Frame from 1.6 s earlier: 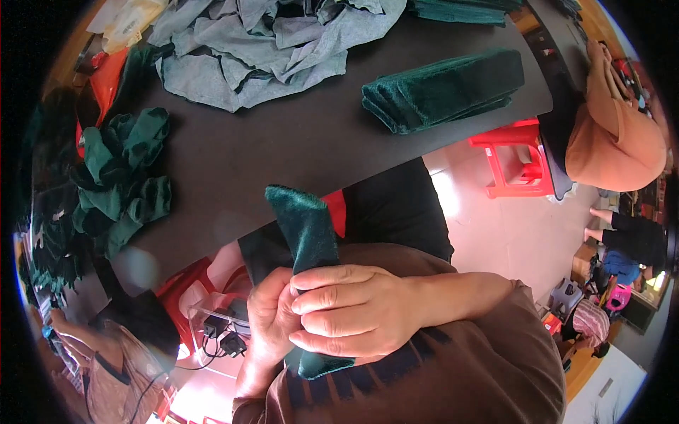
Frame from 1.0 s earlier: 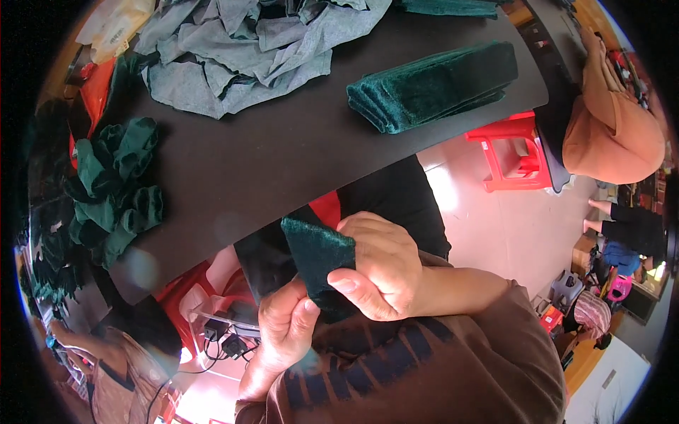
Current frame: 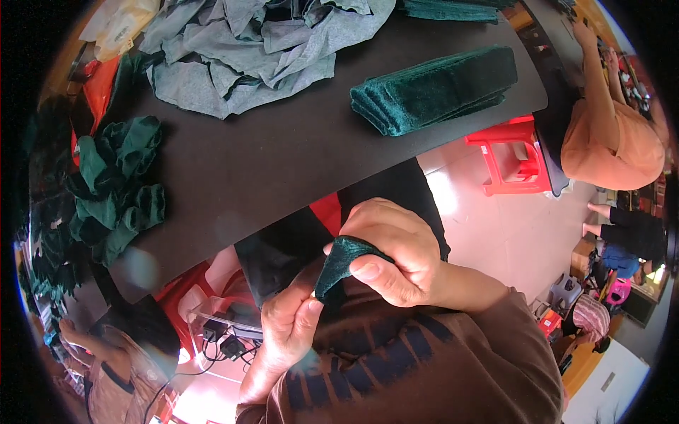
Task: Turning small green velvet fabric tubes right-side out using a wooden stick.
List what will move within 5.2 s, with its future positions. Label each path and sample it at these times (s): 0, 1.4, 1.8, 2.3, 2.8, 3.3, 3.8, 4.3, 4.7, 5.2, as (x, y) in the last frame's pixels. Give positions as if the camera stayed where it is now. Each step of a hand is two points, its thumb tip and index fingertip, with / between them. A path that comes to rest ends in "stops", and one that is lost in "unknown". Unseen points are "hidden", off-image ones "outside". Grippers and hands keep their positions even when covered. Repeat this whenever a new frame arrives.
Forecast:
wooden stick: hidden hidden (303, 285) (280, 261) (194, 219) (183, 268) (194, 294) (196, 283) (174, 275) (179, 254)
green velvet fabric tube: (339, 265) (332, 277) (362, 248) (305, 283) (238, 178) (236, 167) stops
green velvet fabric tube: hidden hidden hidden hidden hidden (90, 166) (90, 166) (81, 169) (79, 231) (225, 284)
left hand: (318, 301)/(318, 296) (317, 314)/(324, 301) (293, 303)/(291, 303) (302, 295)/(293, 274) (224, 260)/(204, 237) (203, 281)/(197, 278) (211, 303)/(205, 300) (218, 298)/(214, 291) (206, 301)/(208, 286) (231, 316)/(225, 272)
right hand: (352, 268)/(341, 244) (333, 285)/(334, 271) (396, 248)/(368, 238) (309, 300)/(306, 280) (260, 106)/(258, 64) (171, 211)/(149, 178) (90, 179)/(94, 168) (92, 173)/(95, 166) (94, 196)/(97, 204) (298, 324)/(295, 320)

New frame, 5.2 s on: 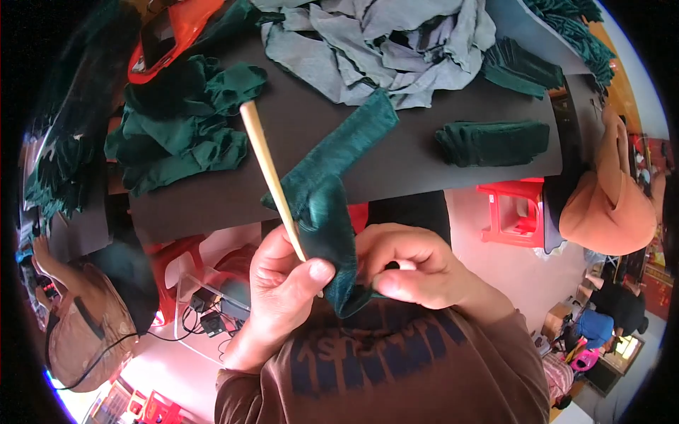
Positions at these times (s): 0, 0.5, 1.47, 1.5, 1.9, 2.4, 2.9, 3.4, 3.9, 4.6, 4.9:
wooden stick: (280, 201) (325, 216) (294, 200) (292, 199) (263, 198) (254, 190) (277, 195) (278, 195) (344, 242) (349, 241) (348, 239)
green velvet fabric tube: (333, 238) (384, 229) (356, 222) (357, 221) (366, 201) (332, 223) (344, 218) (361, 227) (392, 194) (390, 183) (386, 188)
left hand: (322, 271)/(322, 231) (354, 272)/(353, 242) (333, 263)/(337, 228) (332, 263)/(336, 228) (318, 251)/(317, 239) (288, 242)/(306, 201) (348, 250)/(327, 193) (316, 242)/(319, 212) (325, 271)/(335, 269) (335, 267)/(343, 265) (334, 265)/(346, 265)
right hand: (379, 288)/(374, 285) (407, 256)/(396, 239) (383, 210)/(358, 214) (384, 209)/(359, 213) (379, 228)/(379, 208) (375, 244)/(375, 209) (365, 235)/(365, 227) (387, 226)/(367, 221) (408, 214)/(395, 181) (404, 206)/(391, 171) (393, 220)/(374, 202)

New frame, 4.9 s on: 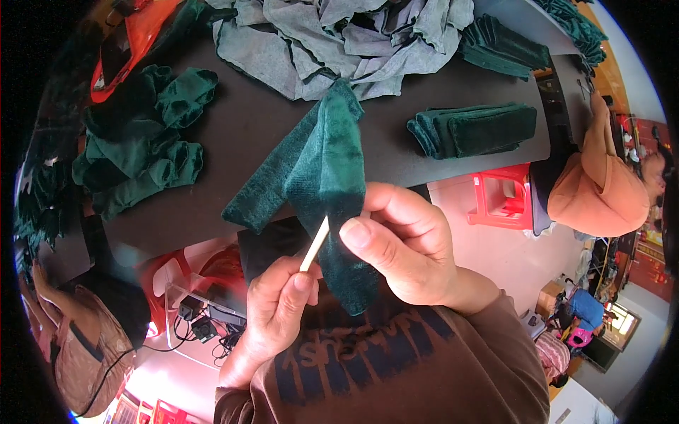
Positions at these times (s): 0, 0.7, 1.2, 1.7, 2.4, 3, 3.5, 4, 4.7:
wooden stick: (315, 247) (319, 273) (314, 271) (315, 271) (314, 281) hidden hidden hidden hidden
green velvet fabric tube: (339, 201) (332, 248) (338, 246) (348, 229) (347, 243) (321, 254) (313, 265) (318, 263) (325, 252)
left hand: (301, 277)/(317, 273) (316, 281)/(324, 290) (308, 282)/(326, 275) (311, 280)/(322, 277) (311, 289)/(319, 280) (316, 293)/(322, 269) (319, 297)/(324, 274) (314, 289)/(322, 269) (320, 286)/(327, 276)
right hand: (352, 236)/(331, 214) (342, 240)/(316, 205) (353, 223)/(363, 213) (338, 234)/(338, 216) (323, 262)/(336, 245) (323, 286)/(313, 252) (322, 281)/(319, 275) (336, 279)/(328, 258) (328, 273)/(320, 248)

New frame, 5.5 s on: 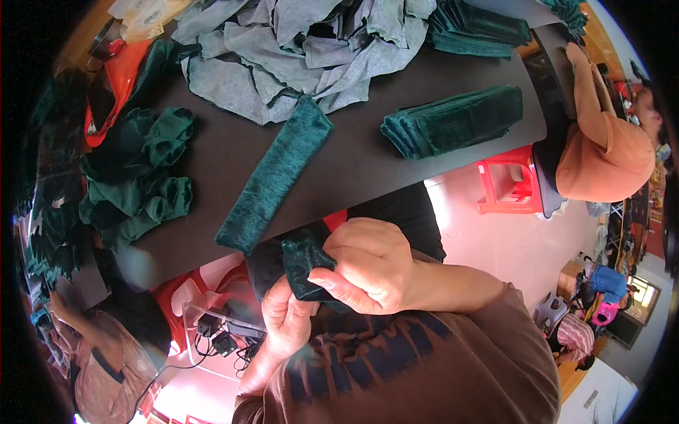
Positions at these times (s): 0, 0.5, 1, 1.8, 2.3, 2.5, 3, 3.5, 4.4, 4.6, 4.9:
wooden stick: hidden hidden (309, 278) (314, 259) (316, 284) (317, 285) (315, 284) (313, 283) (313, 285) (313, 285) hidden
green velvet fabric tube: (307, 267) (312, 260) (326, 257) (335, 250) (332, 252) (330, 255) (327, 263) (333, 246) (326, 257) (331, 256) (327, 261)
left hand: (301, 295)/(318, 289) (299, 287)/(314, 282) (307, 288)/(317, 285) (311, 277)/(315, 276) (316, 292)/(328, 287) (317, 294)/(327, 286) (314, 297)/(324, 287) (312, 296)/(321, 287) (315, 293)/(324, 288) (313, 295)/(323, 290) (310, 295)/(321, 294)
right hand: (314, 277)/(331, 264) (327, 257)/(339, 261) (327, 256)/(308, 223) (342, 349)/(342, 336) (347, 275)/(332, 220) (347, 249)/(335, 245) (332, 274)/(345, 266) (346, 249)/(345, 238) (338, 254)/(306, 231) (358, 247)/(311, 225) (338, 254)/(324, 247)

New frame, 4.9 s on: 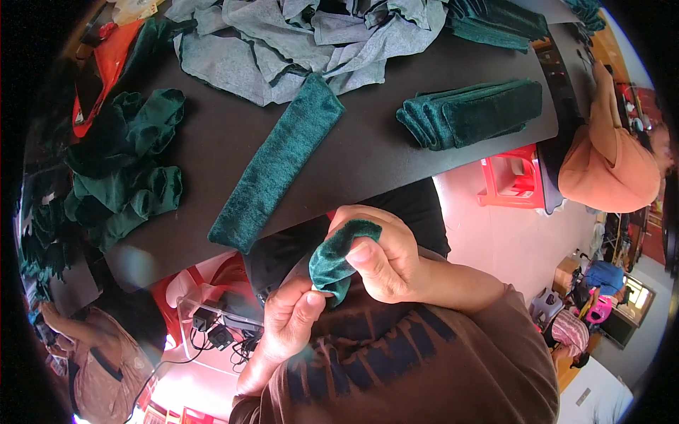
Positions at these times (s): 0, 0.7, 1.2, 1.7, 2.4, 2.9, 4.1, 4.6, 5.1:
green velvet fabric tube: (333, 261) (334, 265) (327, 268) (332, 266) (331, 264) (338, 270) (338, 275) (347, 282) (355, 274)
left hand: (313, 297)/(325, 294) (299, 298)/(332, 307) (297, 303)/(327, 313) (299, 300)/(329, 316) (312, 293)/(308, 290) (314, 303)/(315, 291) (318, 304)/(332, 311) (323, 307)/(334, 311) (321, 302)/(336, 311)
right hand: (349, 258)/(332, 247) (342, 279)/(340, 266) (333, 286)/(333, 282) (341, 278)/(329, 238) (332, 284)/(353, 265) (350, 284)/(360, 278) (358, 272)/(344, 240) (346, 284)/(327, 268) (356, 275)/(334, 260)

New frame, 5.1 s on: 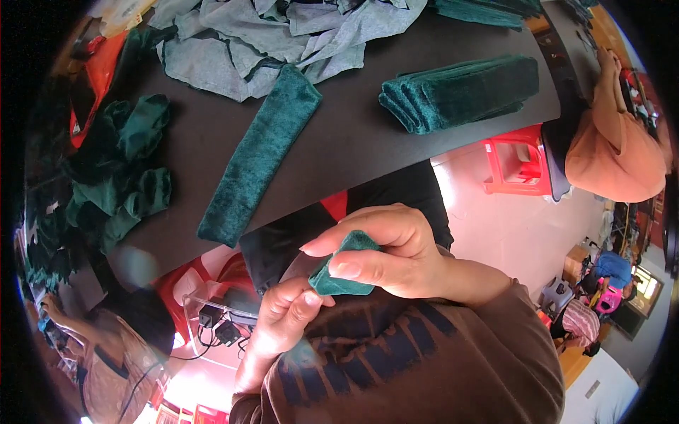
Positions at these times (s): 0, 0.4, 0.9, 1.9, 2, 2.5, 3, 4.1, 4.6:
wooden stick: hidden hidden hidden hidden hidden hidden (213, 292) (192, 264) (199, 210)
green velvet fabric tube: (342, 267) (336, 269) (330, 252) (331, 260) (331, 260) (331, 260) (347, 247) (268, 222) (248, 177)
left hand: (310, 296)/(329, 305) (318, 293)/(329, 285) (313, 287)/(325, 279) (316, 287)/(327, 274) (316, 287)/(327, 274) (316, 289)/(328, 273) (247, 296)/(244, 290) (229, 291)/(220, 272) (217, 248)/(210, 231)
right hand: (336, 268)/(314, 253) (322, 276)/(305, 270) (333, 263)/(316, 207) (323, 266)/(308, 255) (323, 265)/(308, 255) (320, 271)/(306, 258) (354, 266)/(345, 236) (311, 96)/(310, 59) (287, 73)/(272, 46)

